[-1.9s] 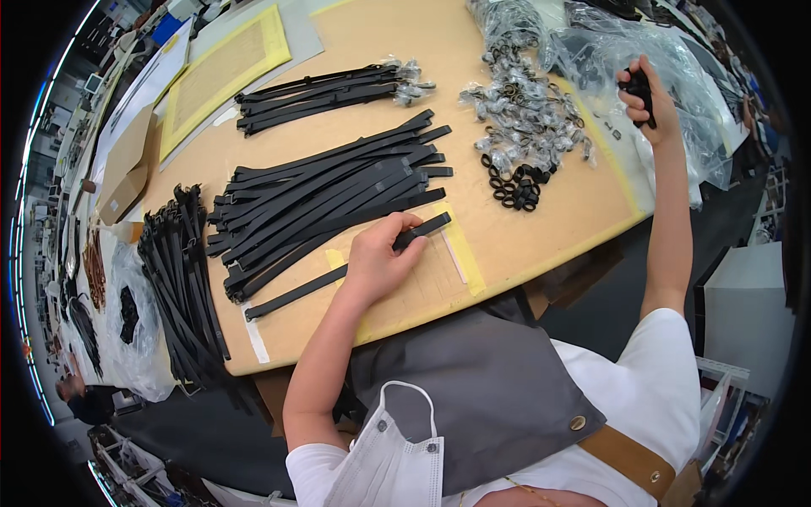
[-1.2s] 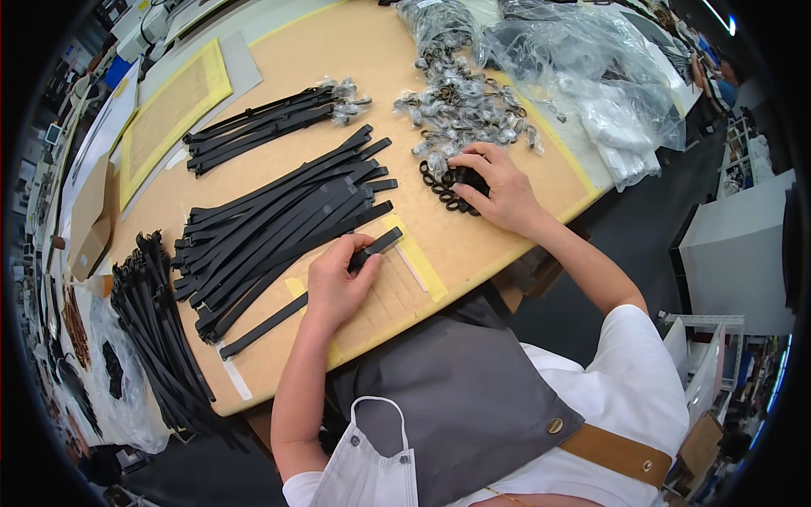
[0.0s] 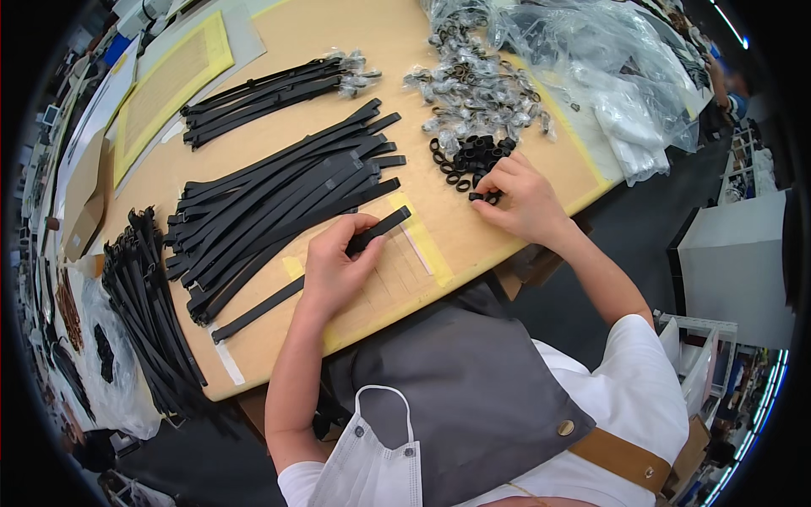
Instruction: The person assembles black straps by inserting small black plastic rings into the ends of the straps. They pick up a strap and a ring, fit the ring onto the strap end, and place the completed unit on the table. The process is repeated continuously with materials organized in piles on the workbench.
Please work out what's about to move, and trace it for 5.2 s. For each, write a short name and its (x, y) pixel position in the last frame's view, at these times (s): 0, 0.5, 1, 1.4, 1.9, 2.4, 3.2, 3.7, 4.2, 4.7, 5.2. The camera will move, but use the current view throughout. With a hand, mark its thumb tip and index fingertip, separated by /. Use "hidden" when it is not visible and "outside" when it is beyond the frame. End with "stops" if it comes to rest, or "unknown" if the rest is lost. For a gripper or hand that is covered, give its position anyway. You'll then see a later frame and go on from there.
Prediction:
black strap: (308, 280) (308, 279) (302, 282) (300, 282) stops
plastic-wrapped metal clasp: hidden hidden (429, 100) (428, 207) (421, 210) (392, 233) (397, 227) (394, 235) hidden hidden hidden
left hand: (381, 239)/(374, 222) (381, 240)/(373, 225) (376, 239)/(369, 223) (370, 236)/(361, 219) (371, 244)/(363, 223) (369, 247)/(360, 231) (375, 250)/(370, 233) (372, 250)/(362, 237) (373, 251)/(364, 237) stops
right hand: (484, 201)/(490, 192) (457, 137)/(460, 126) (435, 108)/(426, 104) (453, 194)/(444, 177) (420, 222)/(412, 200) (400, 223)/(383, 214) (379, 243)/(382, 243) (377, 240)/(386, 243) (379, 242)/(387, 243) stops

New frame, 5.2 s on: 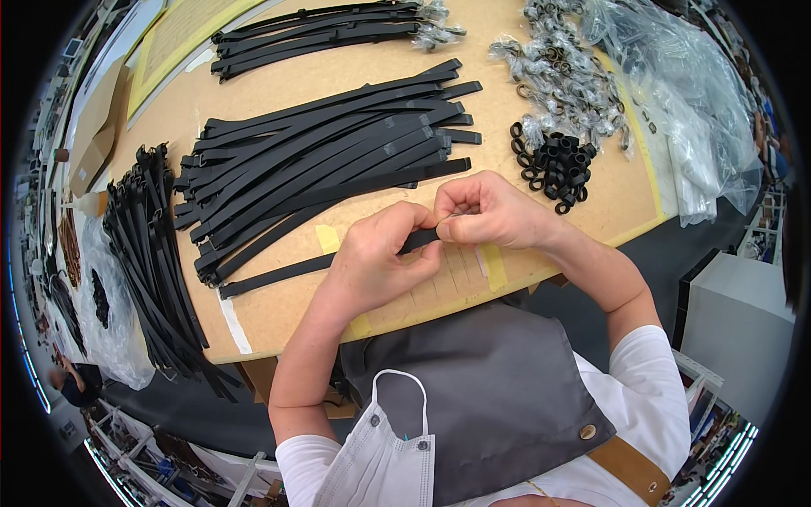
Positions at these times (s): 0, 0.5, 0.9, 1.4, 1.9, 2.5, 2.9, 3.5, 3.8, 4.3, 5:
black strap: (332, 260) (335, 263) (336, 268) (332, 282) (346, 292) (354, 286) stops
black strap: hidden hidden hidden (331, 197) (331, 197) (323, 207) (330, 223) (337, 208) (340, 207) (333, 209) (333, 214)
plastic-wrapped metal clasp: hidden (462, 219) (464, 226) (462, 250) (476, 239) (481, 243) stops
small black ring: hidden hidden hidden hidden hidden (517, 133) (484, 145) (465, 165) (463, 166) (459, 154) hidden
left hand: (431, 243)/(428, 225) (432, 245)/(434, 214) (427, 253)/(432, 207) (427, 273)/(426, 234) (415, 280)/(407, 264) (409, 202)/(410, 183) (427, 210)/(418, 185) (417, 193)/(414, 174) (417, 190)/(414, 172) (420, 192)/(421, 173) (426, 206)/(433, 175)
right hand: (443, 235)/(447, 234) (446, 235)/(449, 236) (441, 247)/(445, 244) (438, 266)/(439, 264) (449, 190)/(457, 175) (508, 147)/(523, 135) (493, 136)/(477, 133) (476, 155)/(456, 147) (475, 157)/(457, 144) (472, 154)/(454, 143) (507, 110)/(511, 111)

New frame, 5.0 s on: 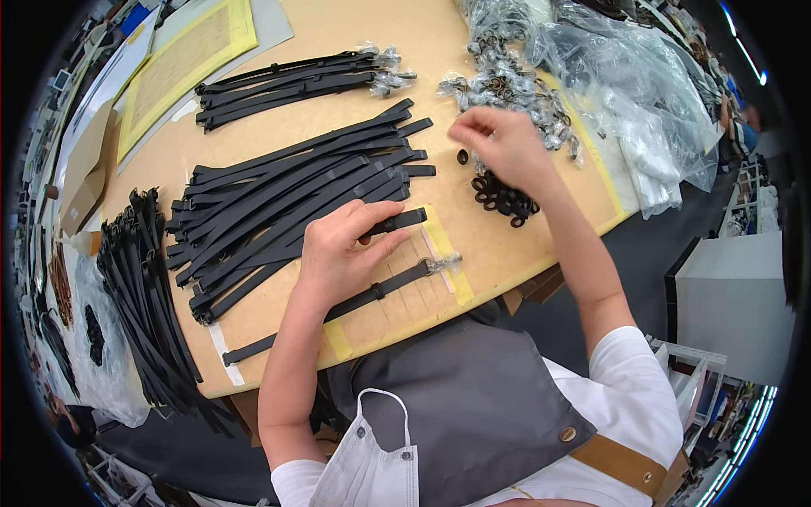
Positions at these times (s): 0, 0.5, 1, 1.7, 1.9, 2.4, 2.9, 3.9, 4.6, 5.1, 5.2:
black strap: (310, 248) (302, 247) (295, 248) (300, 256) (300, 258) (302, 264) (304, 267) (307, 266) (298, 266) (294, 238) (305, 262)
plastic-wrapped metal clasp: hidden (466, 114) (411, 197) (408, 235) (414, 237) (415, 241) (416, 236) (419, 228) (416, 228) hidden hidden
small black ring: hidden hidden hidden hidden hidden hidden hidden hidden hidden (406, 211) (405, 233)
left hand: (392, 235)/(395, 207) (381, 230)/(379, 205) (377, 223)/(367, 203) (388, 242)/(382, 226) (395, 248)/(390, 233) (389, 247)/(380, 229) (391, 248)/(381, 233) (391, 254)/(394, 219) (384, 256)/(389, 215) (233, 272)/(228, 254) (237, 297)/(232, 279)
right hand: (457, 141)/(461, 142) (468, 121)/(474, 117) (418, 199)/(417, 189) (413, 220)/(397, 212) (408, 236)/(401, 235) (397, 233)/(405, 240) (398, 237)/(408, 242) (402, 244)/(404, 244) (392, 245)/(404, 250) (420, 206)/(453, 210) (416, 236)/(441, 233)

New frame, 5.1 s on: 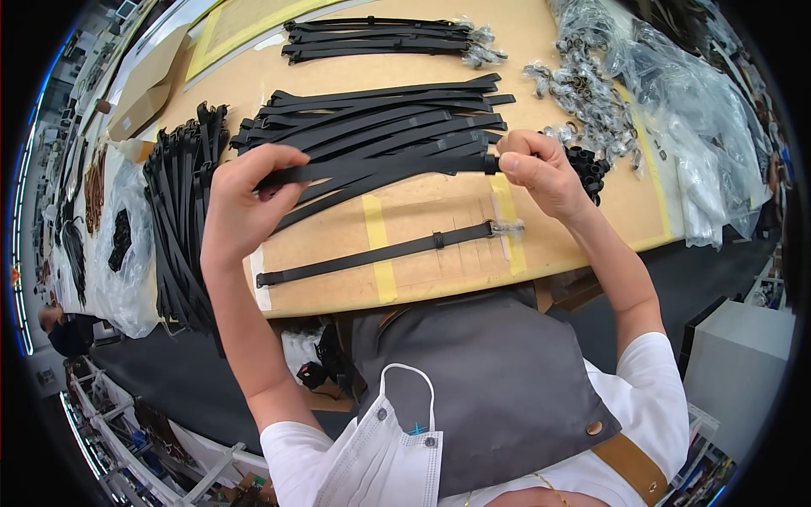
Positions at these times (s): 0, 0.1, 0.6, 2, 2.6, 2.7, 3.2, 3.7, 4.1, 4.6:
black strap: (378, 255) (378, 255) (380, 230) hidden hidden hidden hidden hidden hidden hidden
black strap: (374, 166) (377, 193) (379, 220) hidden hidden hidden hidden hidden hidden hidden
black strap: hidden hidden hidden (366, 186) (363, 187) (378, 201) (364, 218) (363, 212) (358, 203) (363, 203)
small black ring: (490, 164) (483, 185) (451, 208) hidden hidden hidden hidden hidden hidden hidden
small black ring: (540, 138) (540, 138) (540, 138) (540, 138) (540, 138) (540, 138) (541, 139) (489, 141) (482, 145) (488, 152)
left hand: (300, 186)/(301, 166) (296, 213)/(298, 193) (297, 252)/(292, 235) (376, 107)/(376, 84) (254, 175)/(269, 147) (294, 218)/(304, 185) (469, 200)/(462, 175) (465, 180)/(456, 155) (455, 167)/(449, 139) (454, 171)/(448, 149)
right hand: (502, 163)/(529, 177) (492, 191)/(513, 197) (479, 217)/(479, 201) (463, 110)/(463, 99) (495, 164)/(488, 157) (489, 198)/(478, 190) (536, 156)/(521, 134) (498, 146)/(482, 136) (493, 144)/(472, 134) (498, 155)/(480, 139)

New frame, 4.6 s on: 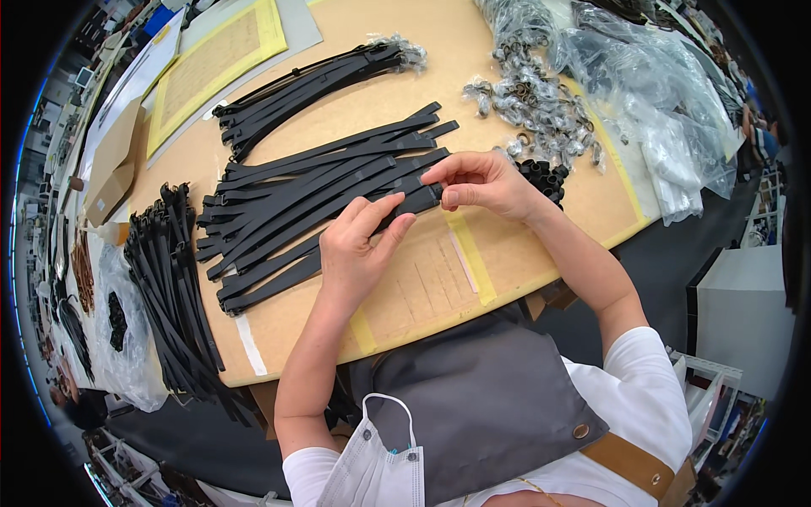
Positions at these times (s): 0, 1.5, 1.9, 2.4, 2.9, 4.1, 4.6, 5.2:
black strap: (329, 261) (328, 257) (334, 287) (336, 280) (336, 279) (330, 278) (334, 280) (332, 292)
plastic-wrapped metal clasp: hidden hidden (499, 139) (486, 139) (479, 145) (416, 238) (430, 249) (437, 234)
left hand: (405, 218)/(395, 198) (398, 231)/(391, 212) (413, 252)/(406, 237) (412, 243)/(403, 228) (405, 242)/(404, 220) (402, 247)/(395, 230) (416, 262)/(414, 245) (410, 258)/(403, 243)
right hand: (444, 195)/(425, 181) (459, 153)/(456, 149) (517, 145)/(494, 135) (488, 137)/(489, 133) (488, 151)/(475, 136) (429, 224)/(412, 218) (422, 258)/(419, 254) (416, 248)/(422, 252)

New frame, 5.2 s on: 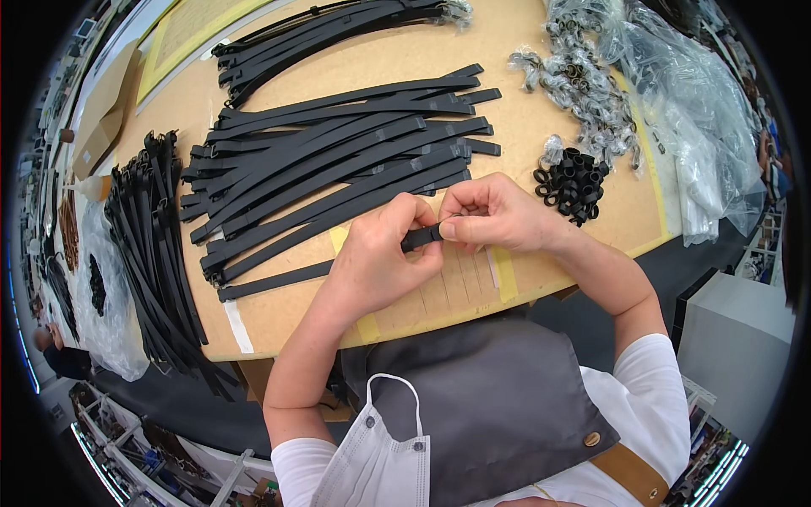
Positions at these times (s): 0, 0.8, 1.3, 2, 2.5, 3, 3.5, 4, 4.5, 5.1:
black strap: (332, 266) (329, 269) (334, 264) (332, 277) (337, 277) (305, 33) hidden hidden hidden hidden
plastic-wrapped metal clasp: (466, 218) (463, 219) (469, 227) (473, 234) (485, 233) outside hidden hidden hidden hidden
left hand: (431, 241)/(426, 223) (434, 246)/(429, 226) (426, 253)/(441, 216) (445, 256)/(432, 264) (406, 281)/(392, 246) (231, 85)/(227, 68) (267, 93)/(251, 35) (272, 84)/(260, 37) (271, 84)/(253, 38) (288, 149)/(278, 110)
right hand: (442, 231)/(445, 235) (445, 235)/(448, 235) (446, 244)/(454, 242) (450, 262)/(463, 254) (459, 255)/(479, 256) outside/(427, 8) (385, 39)/outside (406, 2)/outside outside (455, 93)/(444, 78)

